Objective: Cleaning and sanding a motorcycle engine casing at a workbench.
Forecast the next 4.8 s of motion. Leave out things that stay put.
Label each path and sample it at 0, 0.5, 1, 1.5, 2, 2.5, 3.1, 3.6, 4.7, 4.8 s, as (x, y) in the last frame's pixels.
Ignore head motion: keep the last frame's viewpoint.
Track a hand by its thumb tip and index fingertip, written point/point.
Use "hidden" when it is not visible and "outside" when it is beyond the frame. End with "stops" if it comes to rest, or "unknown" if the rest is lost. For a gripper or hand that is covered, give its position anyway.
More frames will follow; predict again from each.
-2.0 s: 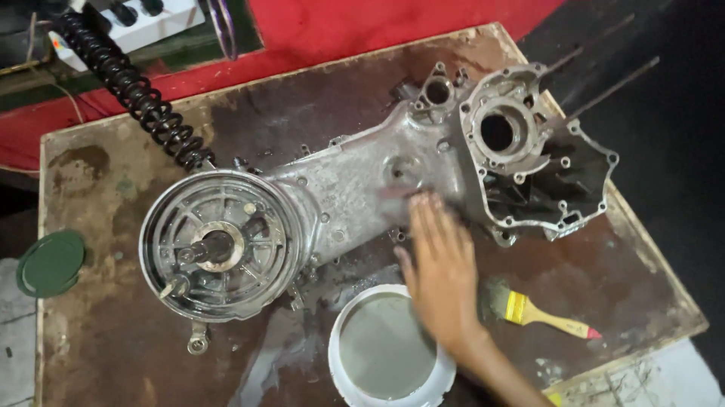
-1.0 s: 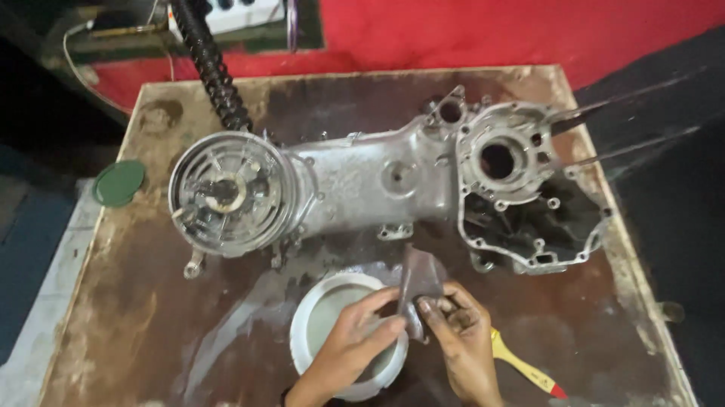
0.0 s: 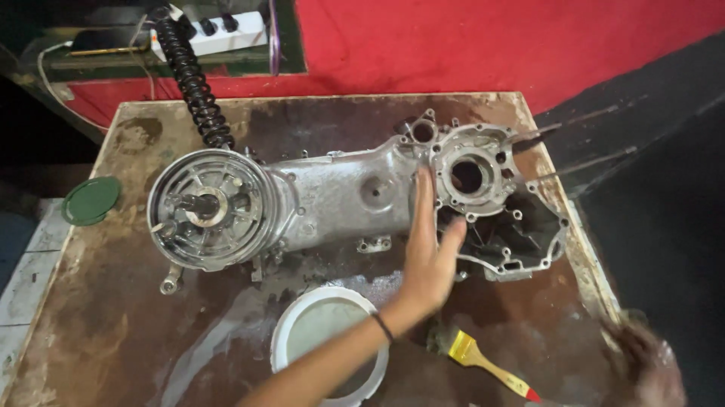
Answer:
dark folded piece of sandpaper: (424, 168) (417, 135) (410, 215) (420, 131) hidden hidden hidden hidden hidden hidden
left hand: (452, 214)/(421, 165) (450, 204)/(412, 154) (463, 245)/(421, 184) (457, 203)/(419, 148) (434, 169)/(430, 121) (423, 147)/(443, 117) (426, 160)/(445, 134) (425, 157)/(438, 132) (498, 104)/(505, 122) (494, 112)/(499, 127)
right hand: (651, 333)/(622, 318) (548, 255)/(566, 227) (563, 247)/(563, 215) (547, 273)/(580, 233) (565, 239)/(563, 220) (557, 240)/(552, 217) (574, 242)/(557, 216) (552, 258)/(568, 232) (556, 243)/(558, 223) (562, 240)/(554, 221)

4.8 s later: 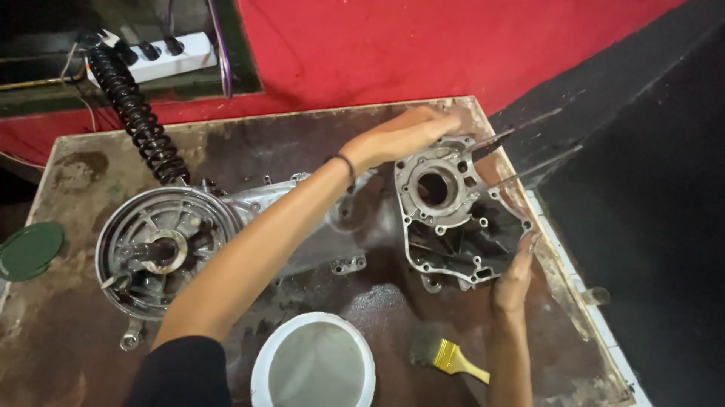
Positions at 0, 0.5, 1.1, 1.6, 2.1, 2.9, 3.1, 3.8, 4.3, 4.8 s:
dark folded piece of sandpaper: hidden hidden (428, 161) (439, 173) (446, 195) (449, 201) (458, 178) (446, 195) (435, 197) (462, 205)
left hand: (454, 123)/(461, 135) (426, 157)/(424, 156) (466, 223)/(456, 169) (461, 217)/(465, 172) (448, 244)/(483, 188) (459, 261)/(499, 196) (471, 250)/(505, 186) (465, 258)/(499, 189) (447, 256)/(471, 182) (453, 219)/(461, 203)
right hand: (530, 241)/(521, 220) (530, 241)/(528, 224) (526, 247)/(532, 224) (532, 241)/(531, 221) (534, 240)/(526, 221) (541, 245)/(527, 222) (543, 244)/(529, 223) (540, 245)/(520, 221) (519, 250)/(527, 227) (529, 246)/(528, 223)

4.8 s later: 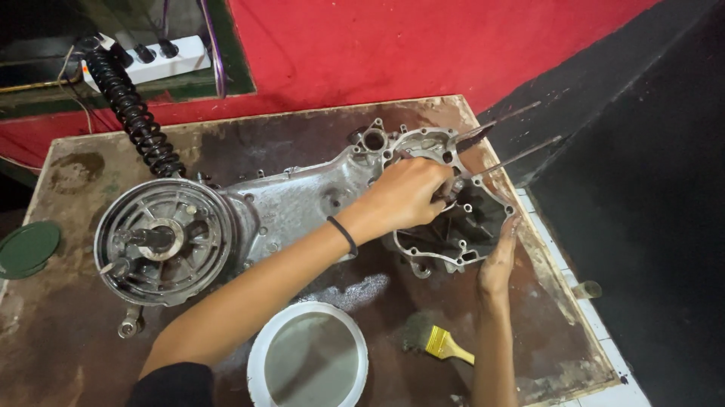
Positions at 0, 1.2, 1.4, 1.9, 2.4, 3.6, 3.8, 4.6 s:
dark folded piece of sandpaper: (446, 188) hidden hidden hidden hidden (470, 231) (461, 246) hidden
left hand: (439, 201)/(445, 185) (433, 201)/(435, 201) (433, 196)/(440, 195) (426, 202)/(431, 203) (429, 195)/(443, 195) (465, 207)/(476, 200) (460, 220)/(472, 210) (384, 262)/(392, 187)
right hand: (514, 229)/(514, 210) (506, 232)/(514, 211) (508, 233)/(513, 212) (503, 231)/(511, 211) (508, 225)/(512, 206) (521, 226)/(531, 180) (479, 239)/(485, 189) (413, 261)/(404, 236)

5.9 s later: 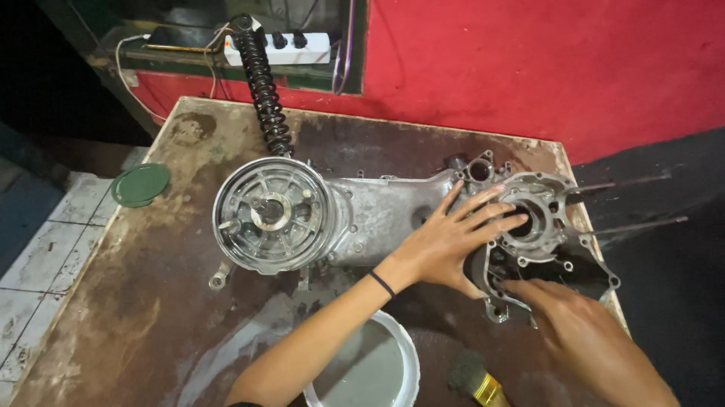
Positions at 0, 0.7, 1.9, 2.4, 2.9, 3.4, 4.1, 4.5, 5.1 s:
right hand: (519, 310)/(493, 277) (544, 325)/(518, 303) (537, 307)/(494, 272) (534, 303)/(494, 271) (536, 312)/(501, 275) (541, 307)/(497, 274) (532, 330)/(501, 274) (541, 342)/(510, 274) (527, 311)/(513, 279)

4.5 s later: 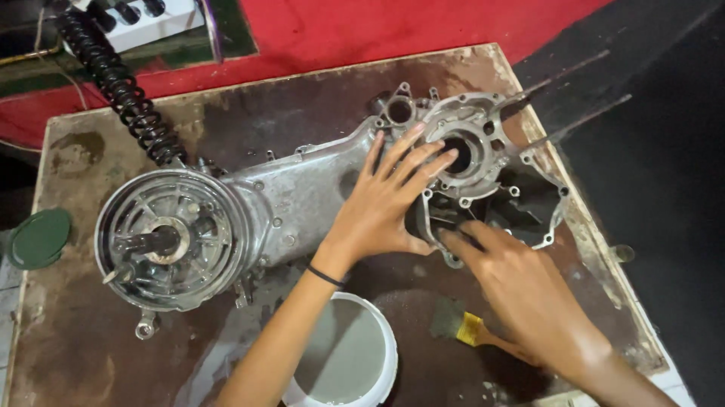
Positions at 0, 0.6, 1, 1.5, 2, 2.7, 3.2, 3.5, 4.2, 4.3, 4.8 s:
dark folded piece of sandpaper: (449, 232) (458, 231) (465, 231) (444, 234) (467, 233) hidden hidden hidden hidden hidden hidden
right hand: (500, 289)/(454, 227) (477, 265)/(456, 235) (492, 278)/(450, 244) (481, 265)/(454, 225) (496, 249)/(470, 220) (450, 258)/(448, 231) (457, 263)/(450, 229) (460, 259)/(444, 228) (482, 243)/(443, 224) (480, 244)/(443, 226) (455, 266)/(445, 233)

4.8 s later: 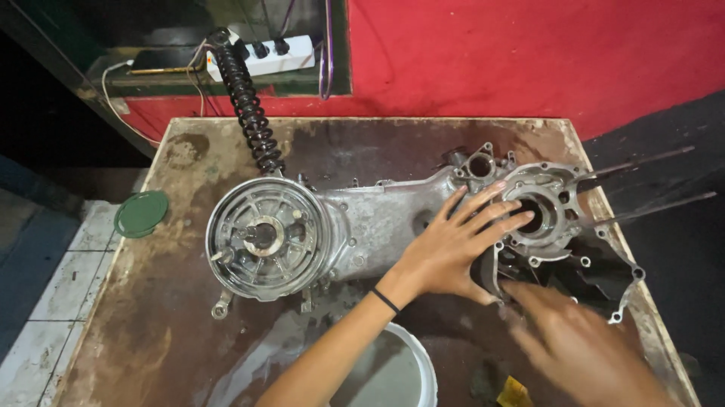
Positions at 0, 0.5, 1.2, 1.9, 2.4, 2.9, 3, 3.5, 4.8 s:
right hand: (513, 321)/(505, 287) (529, 335)/(518, 289) (526, 303)/(530, 280) (512, 320)/(526, 294) (498, 323)/(520, 289) (487, 329)/(514, 297) (485, 329)/(513, 299) (489, 333)/(511, 291) (469, 332)/(496, 295)

